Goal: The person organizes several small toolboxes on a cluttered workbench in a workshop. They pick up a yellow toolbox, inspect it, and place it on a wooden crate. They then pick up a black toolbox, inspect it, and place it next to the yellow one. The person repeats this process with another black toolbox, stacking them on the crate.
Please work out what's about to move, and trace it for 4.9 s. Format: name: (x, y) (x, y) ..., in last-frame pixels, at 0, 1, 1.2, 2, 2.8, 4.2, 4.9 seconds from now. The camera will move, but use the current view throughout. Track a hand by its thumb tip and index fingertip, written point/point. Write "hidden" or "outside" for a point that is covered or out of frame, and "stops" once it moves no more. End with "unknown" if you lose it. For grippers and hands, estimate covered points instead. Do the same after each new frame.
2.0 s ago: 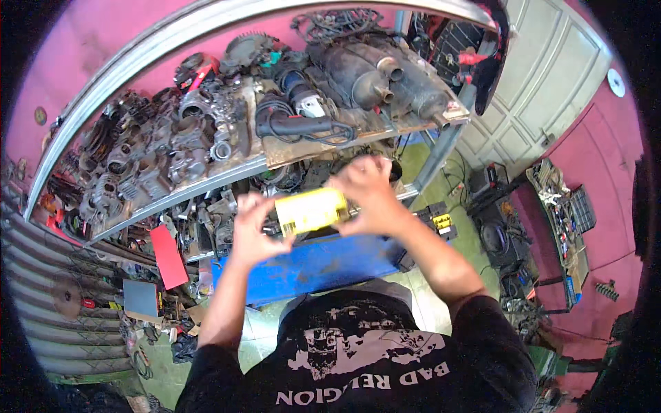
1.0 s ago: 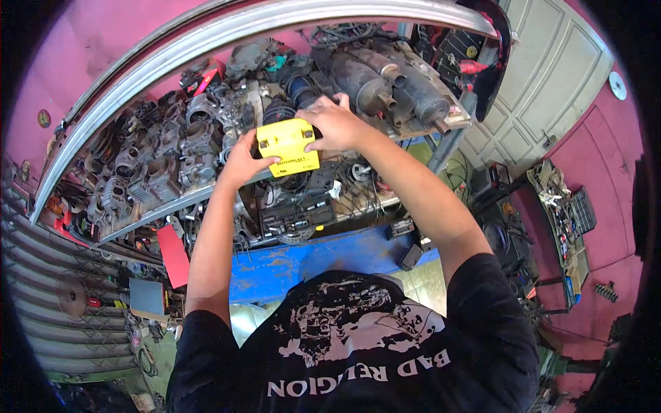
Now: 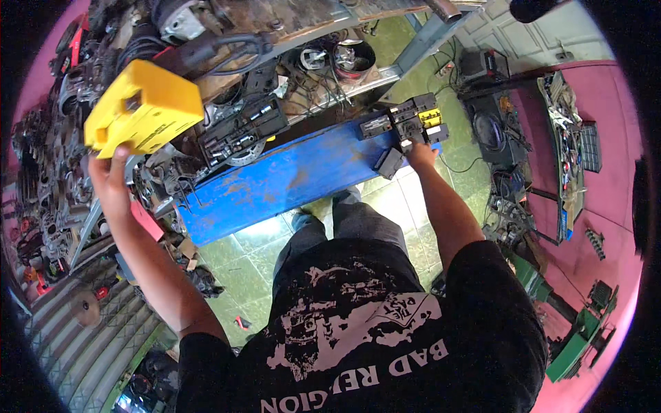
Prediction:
yellow motorcycle battery: (145, 108) (137, 115) (148, 101) (166, 90) (168, 82) (166, 92) (170, 93)
small dark scrubbing pad: hidden hidden hidden (174, 87) (153, 129) (210, 114) hidden
left hand: (118, 145)/(114, 131) (113, 140)/(112, 130) (130, 130)/(121, 116) (159, 104)/(141, 87) (149, 92)/(147, 79) (148, 99)/(143, 85) (157, 108)/(138, 92)
right hand: (408, 153)/(409, 138) (400, 132)/(402, 129) (395, 140)/(391, 139) (187, 100)/(176, 92) (165, 132)/(152, 133) (214, 123)/(208, 124) (217, 64)/(200, 45)

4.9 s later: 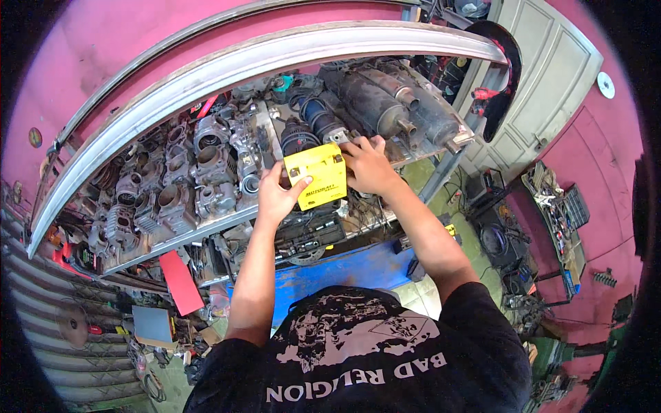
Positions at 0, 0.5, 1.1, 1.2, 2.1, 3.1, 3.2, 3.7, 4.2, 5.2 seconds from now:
yellow motorcycle battery: (317, 176) (317, 179) (318, 174) (317, 174) (323, 167) (309, 155) (309, 162) (313, 166) (311, 166) (322, 178)
small dark scrubbing pad: hidden hidden hidden hidden hidden hidden hidden (317, 193) (318, 188) (326, 170)
black corded power drill: (299, 140) (302, 147) (307, 139) (305, 140) (320, 135) stops
left hand: (307, 180)/(292, 165) (311, 186)/(293, 172) (312, 180)/(295, 168) (311, 180)/(294, 167) (306, 179)/(296, 135) (314, 201)/(297, 145) (313, 202)/(296, 145) (314, 201)/(297, 145) (314, 200)/(297, 142) (321, 193)/(306, 133)
right hand: (347, 170)/(340, 155) (338, 152)/(329, 141) (333, 137)/(324, 126) (342, 144)/(332, 126) (322, 191)/(345, 174) (312, 178)/(304, 172) (319, 176)/(310, 170) (330, 199)/(318, 194) (331, 197)/(319, 194) (328, 176)/(326, 167)

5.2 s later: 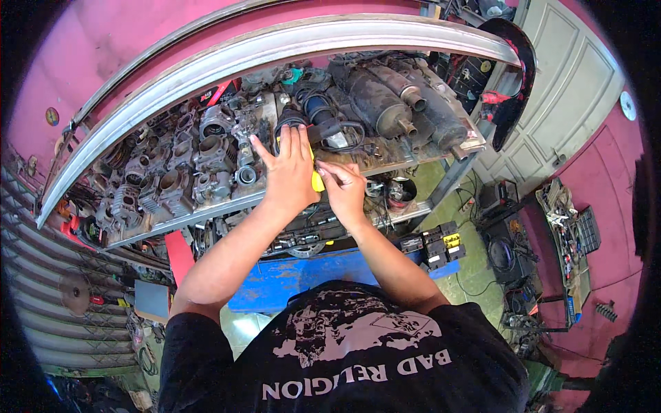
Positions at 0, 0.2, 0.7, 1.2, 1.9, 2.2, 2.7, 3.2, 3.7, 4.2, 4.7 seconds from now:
yellow motorcycle battery: (313, 173) (307, 171) (308, 165) (291, 156) (292, 163) (293, 163) (292, 168) (295, 172) (314, 165) (299, 156) (298, 160)
small dark scrubbing pad: (318, 166) (317, 168) (326, 166) (274, 169) (287, 191) (293, 193) (332, 174) hidden hidden hidden hidden
left hand: (312, 189)/(299, 128) (308, 197)/(299, 135) (297, 205)/(296, 147) (287, 203)/(260, 149) (286, 202)/(260, 147) (287, 204)/(260, 148) (285, 207)/(261, 151) (284, 208)/(265, 161) (308, 189)/(287, 143) (302, 178)/(271, 140) (316, 186)/(283, 140)
right hand: (320, 172)/(318, 163) (318, 174)/(318, 166) (327, 174)/(328, 166) (283, 181)/(277, 173) (295, 199)/(287, 193) (300, 199)/(297, 195) (324, 174)/(322, 168) (308, 183)/(306, 167) (318, 183)/(342, 164) (299, 180)/(318, 155) (303, 170)/(302, 142)

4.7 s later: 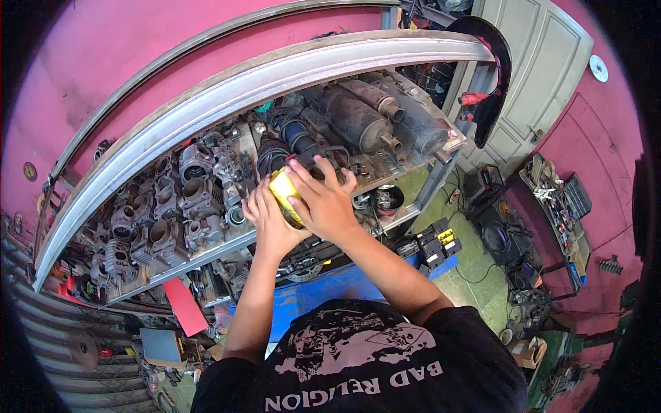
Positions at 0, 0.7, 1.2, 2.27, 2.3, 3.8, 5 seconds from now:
small dark scrubbing pad: hidden (313, 202) hidden hidden hidden hidden (297, 196)
left hand: (308, 217)/(267, 176) (314, 221)/(267, 180) (309, 226)/(265, 181) (298, 206)/(250, 178) (301, 208)/(254, 178) (315, 223)/(274, 179) (308, 215)/(267, 180)
right hand: (293, 204)/(287, 176) (311, 235)/(306, 212) (328, 221)/(320, 203) (305, 219)/(308, 205) (306, 220)/(309, 209) (316, 197)/(318, 188) (305, 218)/(304, 189)

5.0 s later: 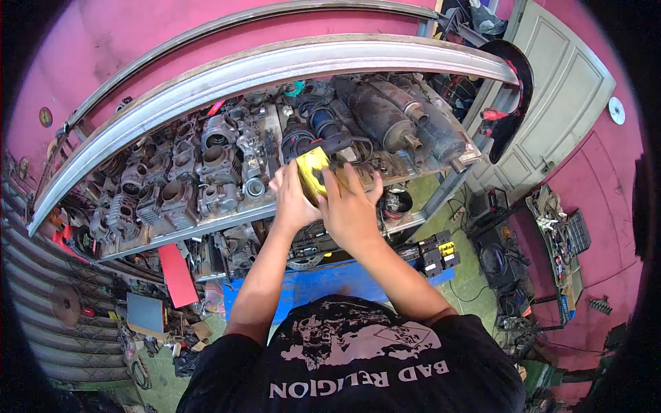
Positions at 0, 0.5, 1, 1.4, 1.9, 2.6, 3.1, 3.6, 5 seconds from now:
yellow motorcycle battery: (312, 172) (315, 180) (318, 170) (320, 176) (319, 171) (319, 171) (328, 181) (317, 178) (357, 247)
small dark scrubbing pad: (320, 176) (311, 169) (319, 178) (333, 188) hidden hidden hidden hidden hidden
left hand: (324, 199)/(292, 158) (332, 210)/(298, 161) (321, 193)/(295, 162) (325, 203)/(297, 162) (330, 190)/(295, 152) (329, 176)/(298, 156) (312, 171)/(321, 178) (326, 203)/(292, 151) (366, 270)/(348, 224)
right hand: (324, 198)/(328, 170) (322, 177)/(317, 170) (303, 215)/(313, 180) (324, 209)/(321, 193) (341, 194)/(343, 189) (325, 208)/(342, 177) (322, 173)/(332, 153) (298, 164)/(306, 148) (346, 284)/(374, 256)

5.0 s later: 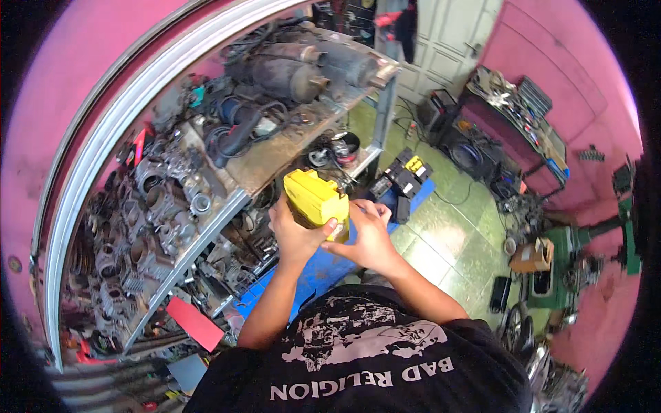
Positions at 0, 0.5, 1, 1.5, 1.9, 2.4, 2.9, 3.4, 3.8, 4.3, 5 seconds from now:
yellow motorcycle battery: (317, 204) (421, 229) (493, 239) (521, 220) (540, 190) (550, 183) (562, 166) (559, 151) (554, 153) (557, 145) (557, 143)
left hand: (337, 222)/(298, 188) (412, 239)/(400, 214) (487, 240)/(482, 232) (519, 218)/(513, 211) (536, 187)/(534, 177) (546, 182)/(546, 169) (556, 162)/(560, 154) (555, 149)/(555, 143) (550, 152)/(550, 144) (553, 145)/(552, 137) (554, 143)/(553, 134)
right hand: (326, 244)/(338, 205) (432, 247)/(434, 230) (502, 255)/(501, 240) (526, 231)/(524, 226) (542, 201)/(543, 195) (548, 194)/(553, 187) (564, 176)/(568, 166) (562, 160)/(564, 153) (557, 161)/(559, 157) (559, 153)/(562, 149) (559, 151)/(562, 146)

